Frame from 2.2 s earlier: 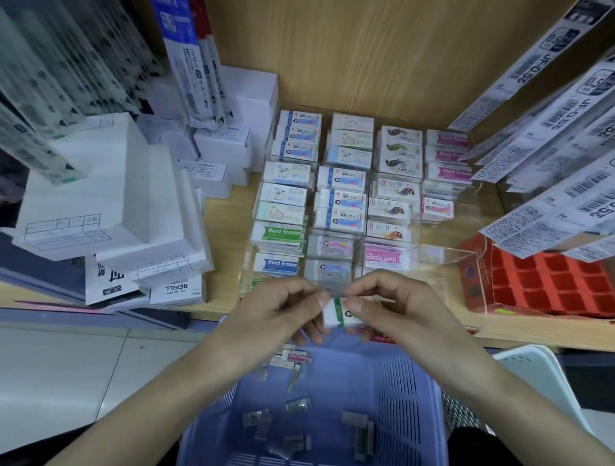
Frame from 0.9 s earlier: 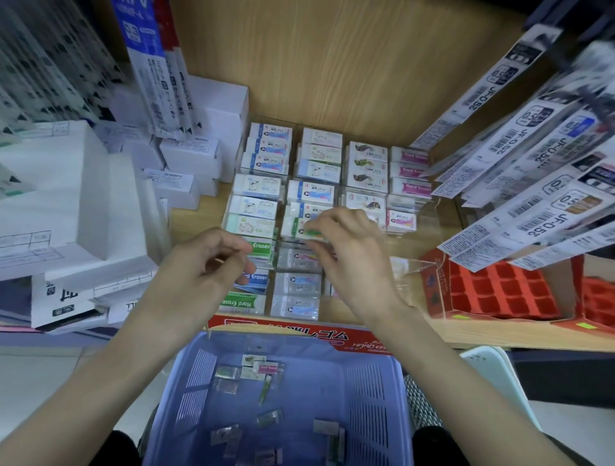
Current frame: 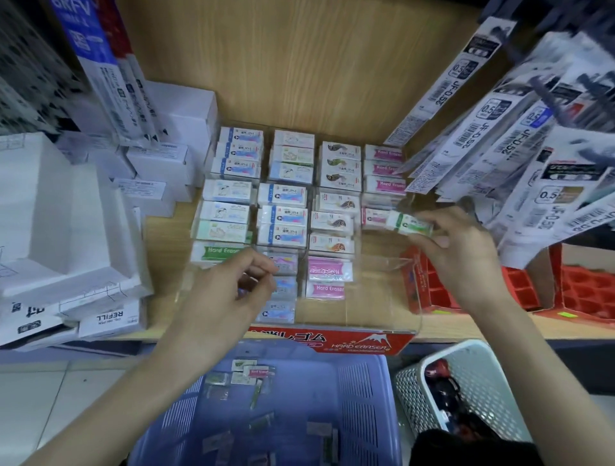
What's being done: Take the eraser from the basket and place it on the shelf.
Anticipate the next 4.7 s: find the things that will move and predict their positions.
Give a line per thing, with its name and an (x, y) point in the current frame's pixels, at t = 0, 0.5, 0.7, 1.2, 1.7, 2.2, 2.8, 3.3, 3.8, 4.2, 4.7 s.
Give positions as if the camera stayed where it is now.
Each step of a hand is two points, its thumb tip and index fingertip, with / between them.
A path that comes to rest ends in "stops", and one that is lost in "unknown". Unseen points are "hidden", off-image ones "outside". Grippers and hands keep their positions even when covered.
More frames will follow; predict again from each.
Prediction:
small white eraser with green stripe: (408, 225) (373, 240) (372, 238) (374, 250) stops
pink Hard Eraser: (258, 372) (258, 372) (258, 372) (258, 372) (258, 372) (258, 372) (258, 372) (258, 372) (258, 372) (258, 372) (258, 385)
white eraser with lime green sides: (244, 365) (244, 365) (244, 365) (244, 365) (244, 365) (244, 365) (244, 365) (244, 365) (244, 365) (244, 365) (243, 378)
left hand: (271, 280)/(280, 277) (309, 300)/(319, 297) (302, 295)/(314, 293) (299, 300)/(313, 296) (295, 297)/(307, 296) (295, 297)/(307, 295) (298, 291)/(306, 295) (292, 293)/(303, 294) (214, 418)/(221, 410) (177, 409)/(159, 365) (172, 407)/(154, 365)
right hand: (412, 235)/(414, 213) (373, 241)/(377, 233) (370, 240)/(377, 235) (383, 232)/(390, 253) (377, 236)/(377, 216) (378, 231)/(383, 224) (372, 236)/(375, 232) (373, 235)/(370, 235) (306, 411)/(296, 403) (254, 430)/(242, 390) (241, 397)/(252, 373)

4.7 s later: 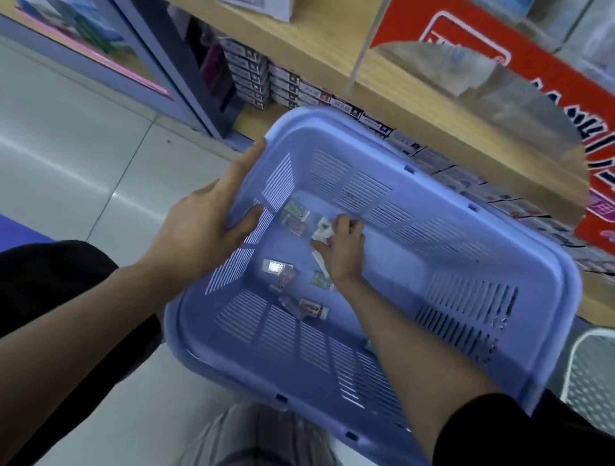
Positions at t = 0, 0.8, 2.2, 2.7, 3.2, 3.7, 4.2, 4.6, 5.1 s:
pink Hard Eraser: (363, 240) (458, 306) outside outside stops
white eraser with green leaf picture: (322, 233) (439, 300) hidden hidden hidden hidden hidden hidden hidden
white eraser with lime green sides: (326, 225) (468, 299) hidden hidden hidden hidden hidden hidden hidden
left hand: (263, 202)/(262, 131) (474, 285)/(419, 159) unknown
right hand: (314, 242)/(334, 226) (378, 323)/(403, 234) outside outside outside outside outside unknown

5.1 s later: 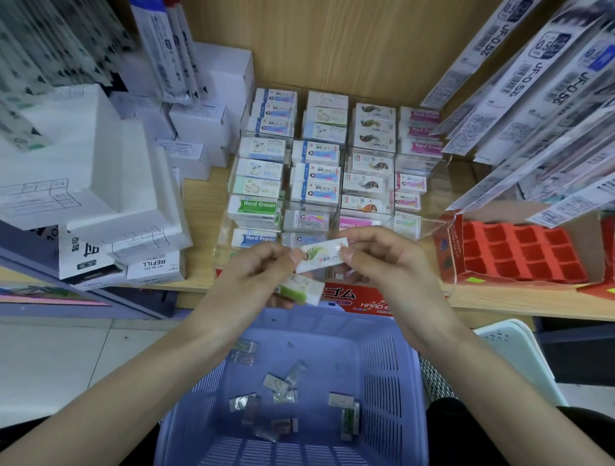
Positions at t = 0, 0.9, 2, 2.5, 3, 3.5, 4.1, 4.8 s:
white eraser with green leaf picture: (321, 255) (368, 195) (363, 187) stops
white eraser with lime green sides: (299, 288) (300, 261) (313, 231) (327, 228) (310, 238) (260, 174) (257, 179) (257, 179)
left hand: (302, 250)/(308, 264) (291, 218)/(308, 234) (323, 246)/(323, 218) (309, 203)/(326, 211) (305, 230)/(314, 222) (248, 228)/(218, 180) (241, 306)/(212, 269) (206, 369)/(183, 337)
right hand: (339, 254)/(339, 237) (346, 183)/(379, 188) (365, 198)/(370, 185) (341, 250)/(335, 215) (320, 252)/(324, 231) (271, 188)/(268, 171) (319, 360)/(308, 344) (283, 404)/(273, 376)

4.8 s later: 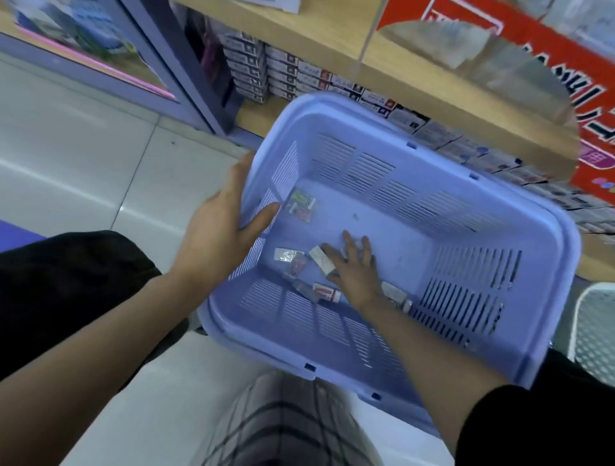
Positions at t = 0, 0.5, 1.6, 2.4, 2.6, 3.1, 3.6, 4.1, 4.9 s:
clear eraser with blue label: hidden (340, 275) hidden outside outside outside outside stops
clear eraser with green label: (345, 286) (337, 277) outside outside outside outside outside outside hidden
white eraser with orange picture: (403, 315) (403, 315) (403, 315) (403, 315) (403, 315) (403, 315) (403, 315) (403, 315) (394, 325)
left hand: (276, 200)/(254, 147) (278, 203)/(255, 146) outside outside outside outside outside (366, 139)/(372, 146) (280, 222)/(274, 188)
right hand: (329, 272)/(326, 242) (329, 276)/(351, 255) unknown

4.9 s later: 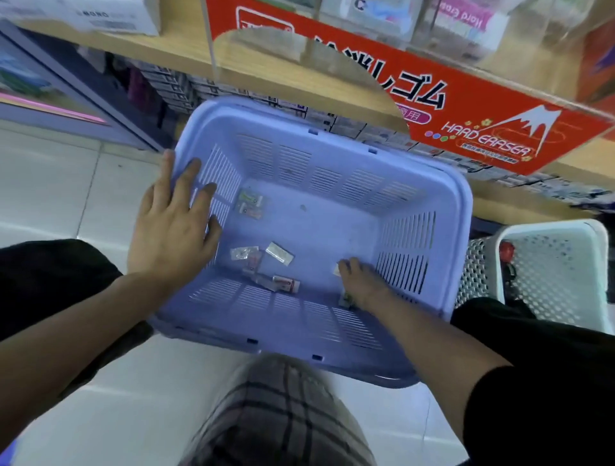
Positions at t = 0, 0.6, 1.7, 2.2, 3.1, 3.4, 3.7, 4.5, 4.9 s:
white eraser with pink sides: (341, 269) (340, 285) hidden hidden outside hidden hidden outside outside
green Hard Eraser: (346, 300) (343, 304) outside outside outside stops
white eraser with orange picture: (355, 300) (350, 307) (437, 55) (286, 5) outside hidden outside outside outside
left hand: (212, 217)/(204, 188) (216, 214)/(210, 188) (427, 10)/(427, 13) outside/(279, 32) outside outside outside outside outside
right hand: (356, 282)/(345, 259) (349, 293)/(339, 281) outside outside outside outside outside outside outside

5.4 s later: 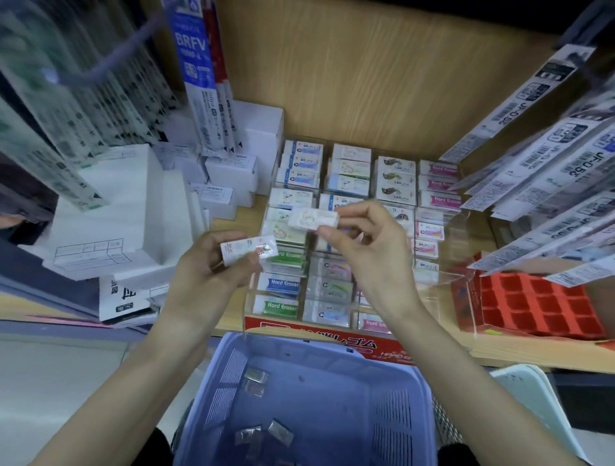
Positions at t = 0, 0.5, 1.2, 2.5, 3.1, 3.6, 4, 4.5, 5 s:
white eraser with pink sides: (313, 219) (293, 200) (293, 200) (293, 200) (293, 200) (293, 200) hidden hidden hidden
white eraser with orange picture: (249, 250) (247, 241) (346, 290) (386, 253) (384, 253) (384, 277) hidden hidden hidden
small white wrapped eraser: (281, 432) (281, 432) (281, 432) (281, 432) (281, 432) (281, 432) (281, 432) (254, 456) (249, 443)
left hand: (258, 253)/(250, 234) (249, 252)/(244, 221) (333, 289)/(339, 269) (335, 353)/(346, 334) (335, 350)/(345, 333) (260, 415)/(270, 394) (225, 400)/(207, 359) stops
right hand: (318, 228)/(335, 215) (301, 222)/(316, 219) (358, 302)/(368, 283) (393, 266)/(379, 253) (393, 256)/(388, 237) (323, 417)/(327, 415) (282, 453)/(288, 420) outside/(246, 442) (259, 461)/(253, 420)

